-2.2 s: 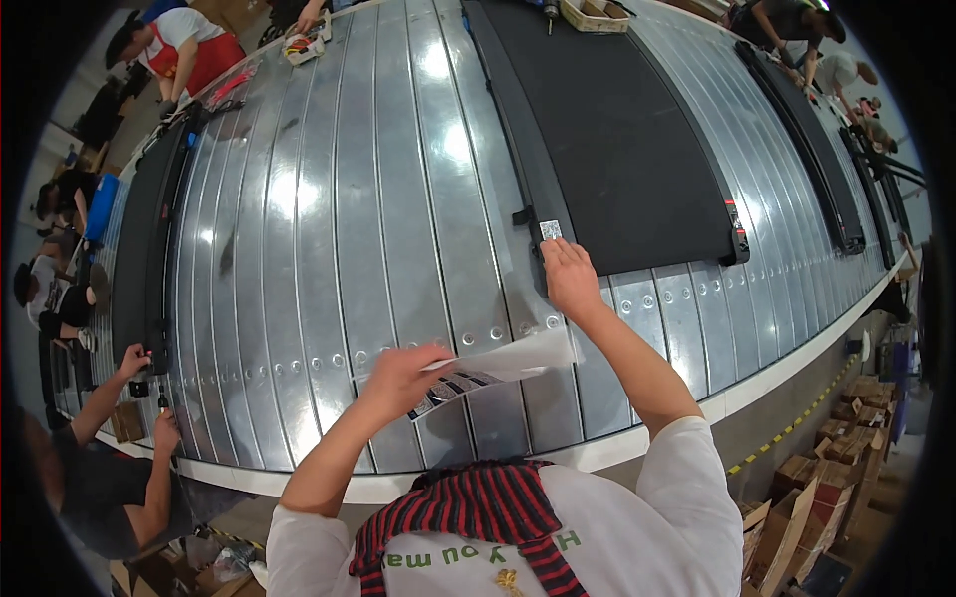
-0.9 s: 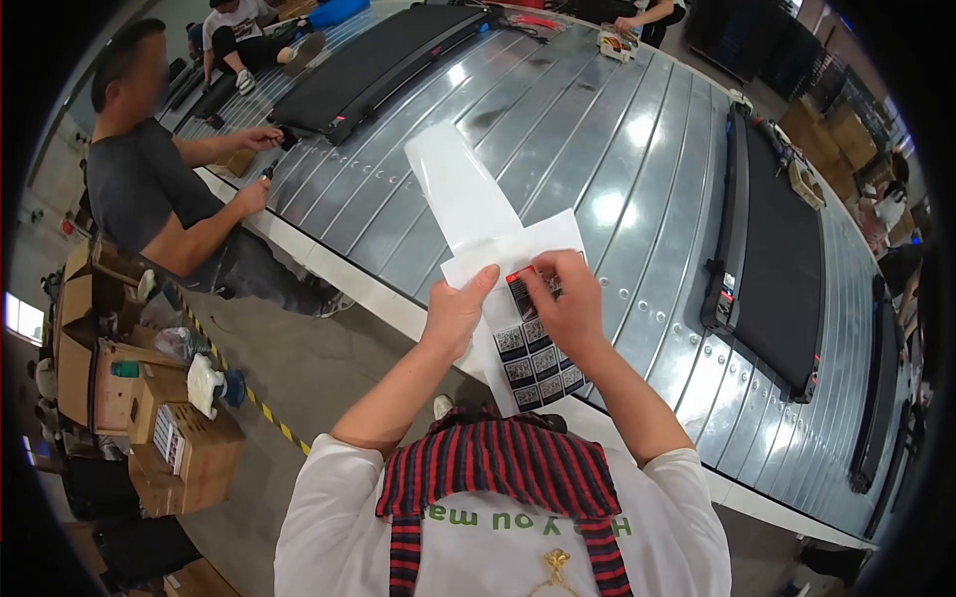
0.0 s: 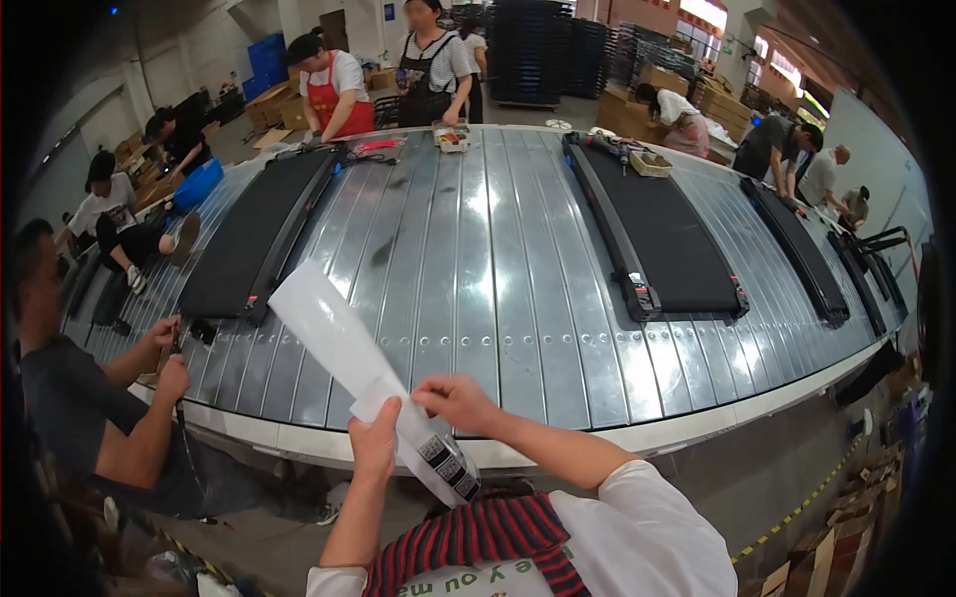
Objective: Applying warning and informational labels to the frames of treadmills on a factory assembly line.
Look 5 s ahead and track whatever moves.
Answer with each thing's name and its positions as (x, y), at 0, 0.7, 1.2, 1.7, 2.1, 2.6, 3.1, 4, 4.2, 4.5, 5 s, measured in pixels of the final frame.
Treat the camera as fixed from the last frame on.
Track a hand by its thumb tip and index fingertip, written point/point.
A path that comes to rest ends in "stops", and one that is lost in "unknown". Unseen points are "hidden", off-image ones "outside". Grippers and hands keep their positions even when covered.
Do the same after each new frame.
sheet of QR code labels: (442, 460) (456, 408) (435, 402) (452, 429) (452, 422) (482, 418) (472, 509) (429, 480) (428, 469) (434, 450) (415, 442)
white backing strip: (336, 340) (394, 339) (380, 352) (375, 362) (339, 423) (437, 425) (443, 510) (403, 484) (399, 476) (397, 456) (381, 457)
red and black warning label: (445, 384) (408, 393) (432, 394) (432, 338) (427, 353) (487, 333) (462, 477) (423, 438) (419, 425) (426, 408) (408, 405)
left hand: (391, 400)/(385, 390) (412, 353)/(412, 344) (392, 365)/(391, 355) (390, 416)/(391, 398) (356, 478)/(359, 464) (419, 475)/(415, 468) (419, 515)/(424, 500) (402, 507)/(400, 498) (394, 490)/(391, 481) (392, 472)/(389, 466) (378, 471)/(376, 467)
right hand: (417, 398)/(416, 402) (436, 385)/(428, 373) (453, 397)/(448, 381) (460, 390)/(453, 349) (461, 402)/(446, 362) (511, 386)/(505, 345) (508, 504)/(481, 477) (451, 474)/(440, 442) (449, 463)/(436, 428) (455, 441)/(440, 412) (439, 437)/(422, 410)

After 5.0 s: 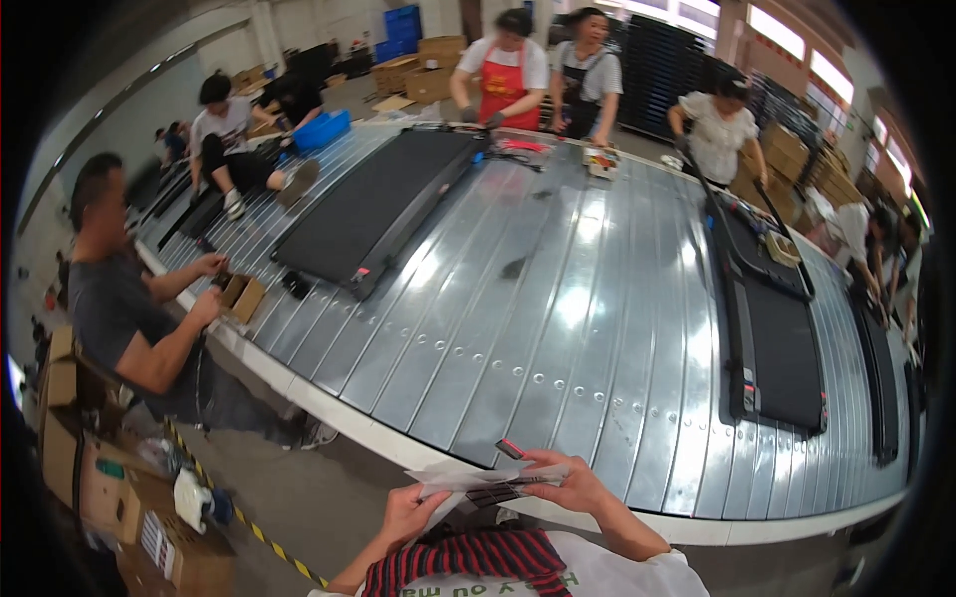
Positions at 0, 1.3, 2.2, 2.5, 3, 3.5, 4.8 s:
sheet of QR code labels: (497, 484) (177, 534) (122, 500) (120, 505) (124, 499) (145, 483) (138, 508)
white backing strip: (451, 479) (155, 576) (126, 578) (150, 582) stops
left hand: (445, 496)/(443, 489) (169, 592)/(169, 589) (129, 583)/(131, 586) (150, 586)/(152, 589) (133, 566)/(130, 568) (177, 541)/(170, 546) (166, 549)/(169, 555)
right hand: (528, 491)/(522, 459) (173, 519)/(161, 513) (119, 492)/(114, 486) (115, 496)/(112, 489) (117, 492)/(118, 485) (138, 478)/(140, 470) (132, 501)/(133, 496)

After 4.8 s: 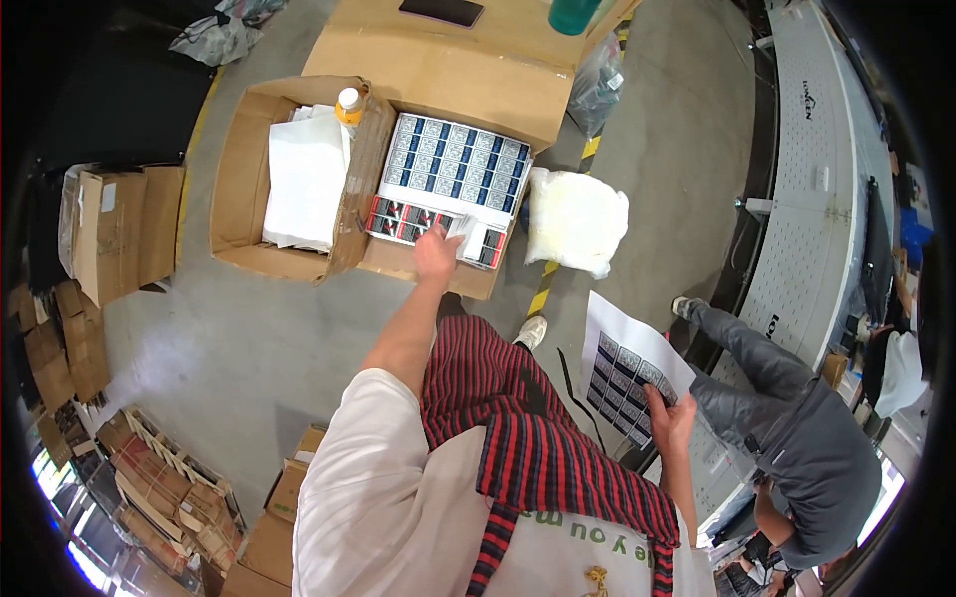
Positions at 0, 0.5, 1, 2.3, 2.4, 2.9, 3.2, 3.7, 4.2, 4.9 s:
sheet of QR code labels: (630, 373) (590, 362) (638, 428) (621, 591) (626, 588) (645, 596) outside (692, 587) (705, 564) (708, 544)
red and black warning label: hidden hidden hidden hidden hidden hidden outside (700, 591) (694, 567) (706, 544)
strip of red and black warning labels: (430, 231) (431, 231) (714, 415) (643, 590) (648, 587) outside outside (703, 583) (724, 558) (733, 533)
left hand: (458, 235)/(446, 241) (436, 222)/(424, 228) (611, 480)/(613, 458) (657, 583)/(657, 582) (661, 583)/(661, 581) (675, 590)/(675, 587) (678, 595)/outside (708, 575)/(710, 573) (720, 555)/(718, 554) (710, 543)/(710, 545)
right hand: (651, 387)/(660, 376) (614, 376)/(629, 354) (669, 449)/(670, 432) (617, 591)/(620, 591) (623, 589)/(626, 589) outside/(647, 595) outside (688, 593)/(693, 591) (692, 571)/(690, 570) (706, 547)/(704, 546)

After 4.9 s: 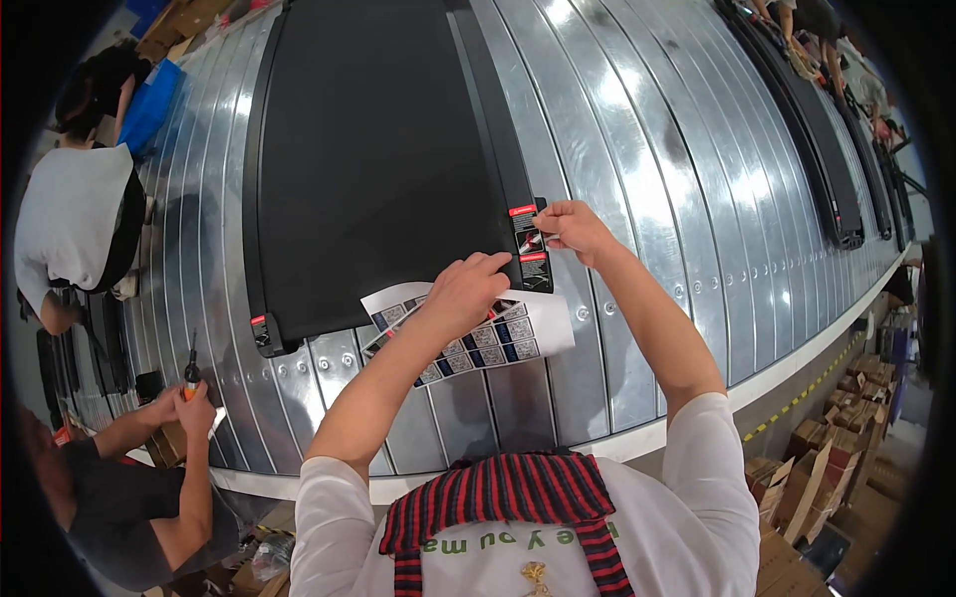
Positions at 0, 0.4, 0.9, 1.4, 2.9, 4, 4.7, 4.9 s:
sheet of QR code labels: (485, 336) (485, 335) (484, 334) (490, 332) (362, 493) (201, 449) (248, 406) (260, 381)
red and black warning label: (526, 228) (526, 227) (528, 226) (529, 224) hidden (541, 204) stops
strip of red and black warning labels: (391, 328) (392, 329) (392, 330) (393, 319) (293, 484) (266, 511) (245, 451) (240, 419)
right hand: (535, 220)/(536, 224) (535, 219)/(537, 223) (536, 217)/(539, 222) (538, 216)/(542, 222) (388, 476)/(388, 440) (260, 479)/(255, 469) (254, 440)/(261, 435) (268, 419)/(275, 419)

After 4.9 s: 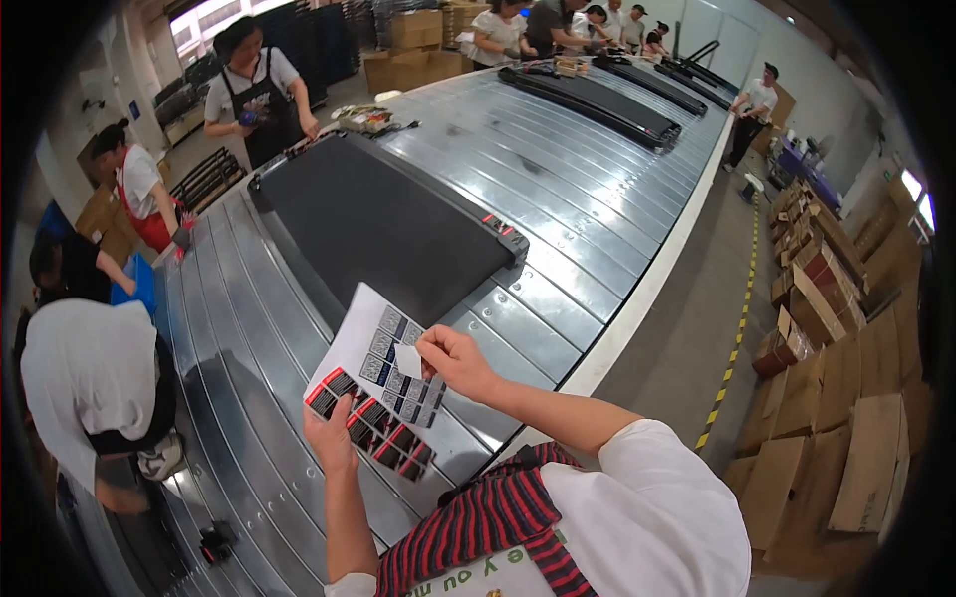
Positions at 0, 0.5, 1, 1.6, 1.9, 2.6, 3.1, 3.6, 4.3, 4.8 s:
sheet of QR code labels: (388, 358) (389, 359) (393, 361) (383, 459) (382, 436) (376, 425) (375, 424) (374, 412) (378, 414) (341, 389)
strip of red and black warning labels: (370, 424) (389, 400) (394, 390) (322, 467) (324, 456) (322, 446) (321, 450) (317, 418) (319, 423) (306, 424)
QR code label: (408, 360) (370, 398) (397, 406) (382, 335) (363, 339) (362, 339) (365, 337) (362, 338) (362, 337) hidden
left hand: (348, 397)/(329, 381) (385, 385)/(377, 375) (405, 387)/(403, 376) (371, 419)/(370, 412) (373, 404)/(370, 396) (370, 390)/(367, 386) (365, 389)/(364, 386) (372, 377)/(366, 374) (374, 380)/(369, 378) (288, 401)/(291, 392)
right hand: (421, 344)/(422, 355) (387, 426)/(382, 417) (406, 392)/(402, 389) (384, 329)/(389, 330) (367, 331)/(371, 333) (364, 330)/(368, 332) (367, 330)/(371, 333) (368, 330)/(371, 333) (371, 335)/(362, 325) (339, 338)/(335, 339)

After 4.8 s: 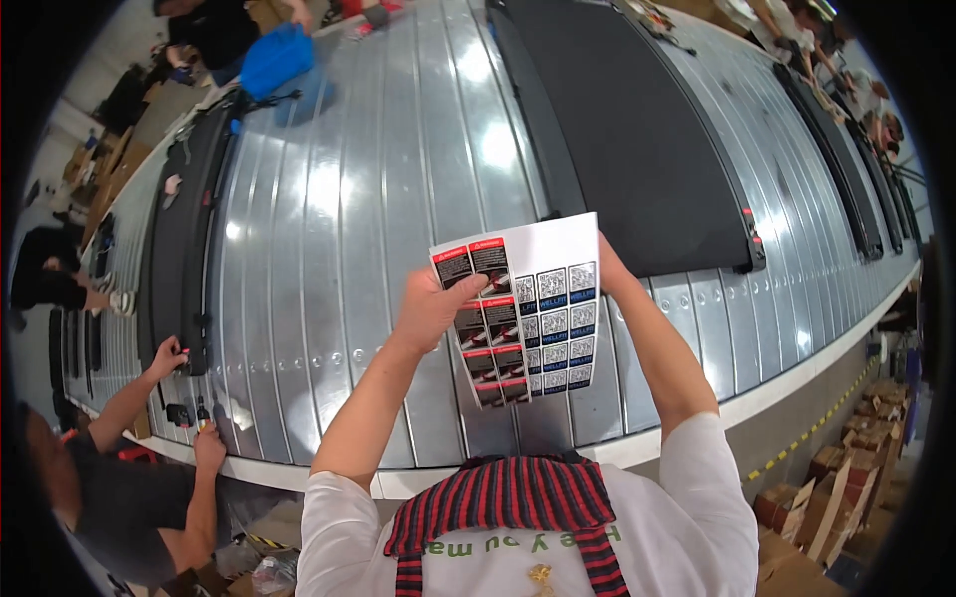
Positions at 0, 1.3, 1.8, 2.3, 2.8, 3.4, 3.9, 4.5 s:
sheet of QR code labels: (556, 310) (457, 489) (494, 485) (479, 476) (464, 476) (428, 508) (437, 516) (576, 397)
strip of red and black warning labels: (484, 322) (499, 492) (541, 468) (505, 465) (462, 461) (415, 482) (430, 471) (543, 409)
red and black warning label: hidden hidden hidden hidden (429, 434) (413, 470) (421, 479) (606, 378)
left hand: (477, 283)/(482, 270) (464, 440)/(474, 421) (491, 445)/(498, 430) (455, 435)/(459, 430) (424, 442)/(430, 433) (415, 483)/(425, 467) (424, 493)/(422, 471) (495, 387)/(493, 372)
right hand: (560, 233)/(549, 227) (501, 450)/(509, 422) (535, 434)/(533, 422) (490, 410)/(490, 395) (450, 444)/(445, 434) (432, 481)/(429, 470) (442, 486)/(439, 480) (638, 381)/(627, 380)

